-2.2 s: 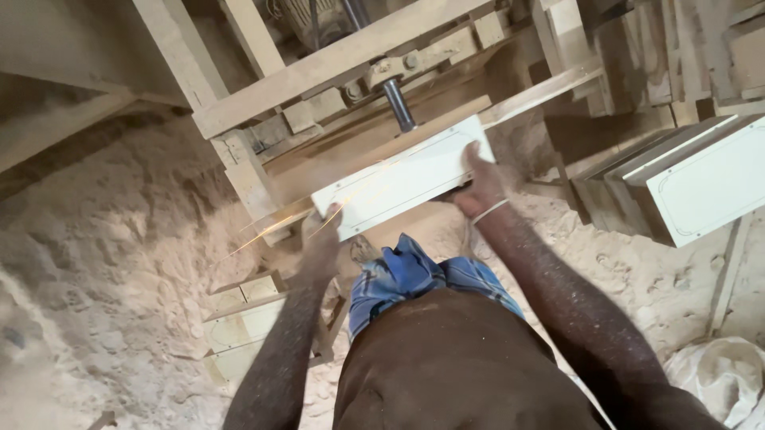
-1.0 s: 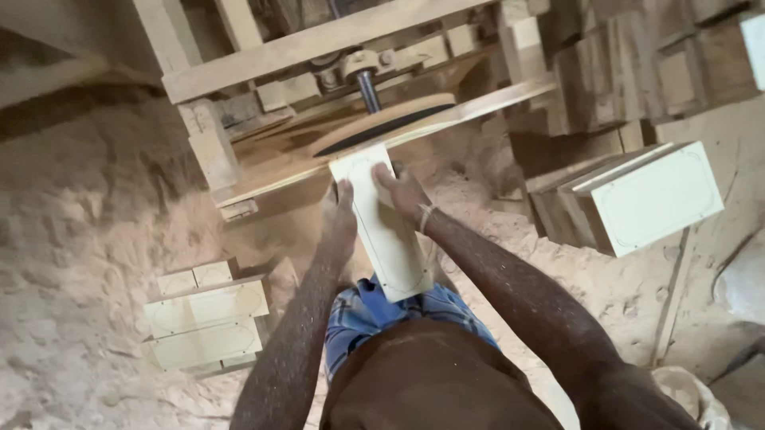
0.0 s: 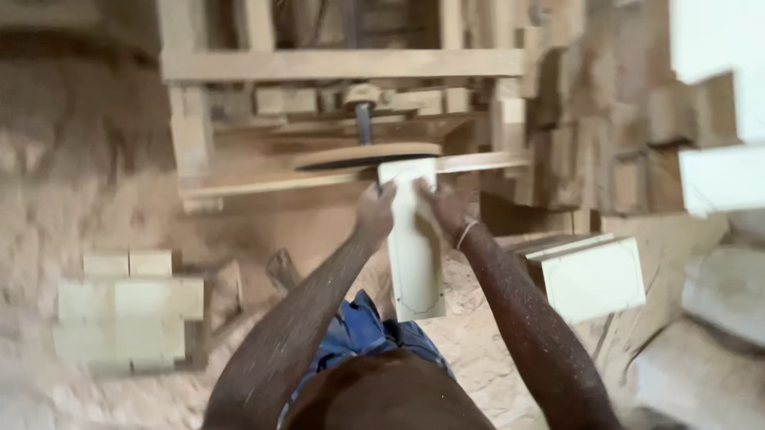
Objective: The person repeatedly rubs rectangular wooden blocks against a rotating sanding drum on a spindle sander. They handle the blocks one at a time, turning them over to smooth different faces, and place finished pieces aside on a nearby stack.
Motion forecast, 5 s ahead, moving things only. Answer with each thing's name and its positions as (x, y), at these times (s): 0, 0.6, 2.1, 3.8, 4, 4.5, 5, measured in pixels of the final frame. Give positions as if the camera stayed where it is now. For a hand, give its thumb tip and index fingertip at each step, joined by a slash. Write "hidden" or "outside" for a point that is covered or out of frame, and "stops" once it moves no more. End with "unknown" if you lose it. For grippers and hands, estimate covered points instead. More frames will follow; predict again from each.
rectangular wooden block with white face: (412, 239) (287, 198) (446, 193) hidden hidden hidden hidden
rectangular wooden block with white face: (119, 342) (119, 342) (119, 342) (112, 346) (121, 340) outside (299, 305)
left hand: (396, 186)/(399, 191) (209, 221)/(217, 219) (369, 226)/(351, 187) (198, 318)/(177, 339) (182, 321)/(204, 335) (108, 412)/outside (328, 303)/(295, 262)
right hand: (421, 184)/(426, 193) (369, 190)/(350, 180) (530, 200)/(498, 183) unknown

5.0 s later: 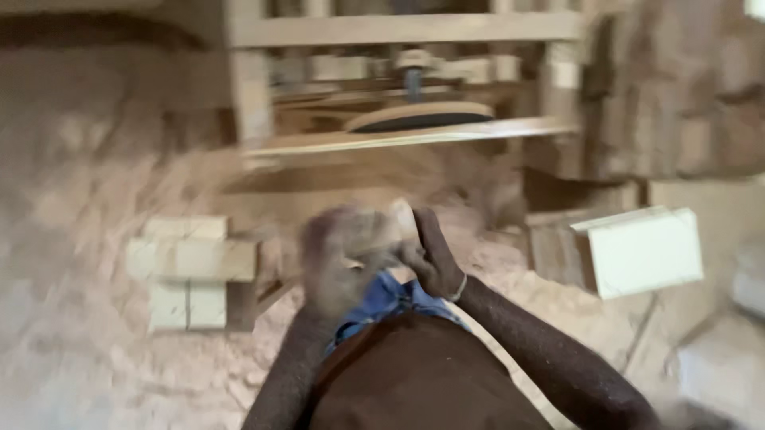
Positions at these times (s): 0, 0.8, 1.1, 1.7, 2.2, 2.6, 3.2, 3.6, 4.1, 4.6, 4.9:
rectangular wooden block with white face: (373, 233) (391, 216) (420, 211) (455, 203) (346, 194) (325, 170) (389, 166) (458, 150) (471, 200) (420, 215) (391, 194)
left hand: (384, 254)/(354, 213) (371, 159)/(374, 162) (402, 158)/(398, 166) (432, 163)/(432, 157) (278, 208)/(278, 201) (251, 167)/(259, 171) (319, 168)/(323, 168) (387, 155)/(386, 157) (408, 229)/(389, 186) (370, 234)/(350, 195) (316, 209)/(310, 192)
right hand: (397, 253)/(400, 209) (402, 159)/(407, 172) (433, 157)/(433, 170) (462, 163)/(466, 156) (419, 171)/(401, 164) (396, 158)/(381, 156) (457, 155)/(444, 154) (524, 138)/(506, 141) (526, 216)/(558, 196) (430, 243)/(447, 217) (453, 202)/(456, 189)

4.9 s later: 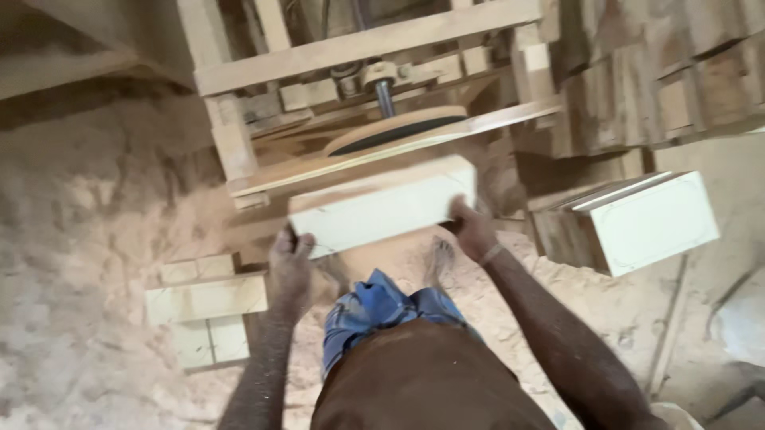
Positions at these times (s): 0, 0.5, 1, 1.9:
rectangular wooden block with white face: (382, 207) (375, 169) (461, 147) (390, 227)
left hand: (312, 234)/(305, 218) (312, 183)/(317, 181) (398, 153)/(385, 159) (364, 176)/(367, 176)
right hand: (446, 204)/(448, 189) (440, 147)/(427, 149) (525, 122)/(515, 127) (384, 162)/(383, 174)

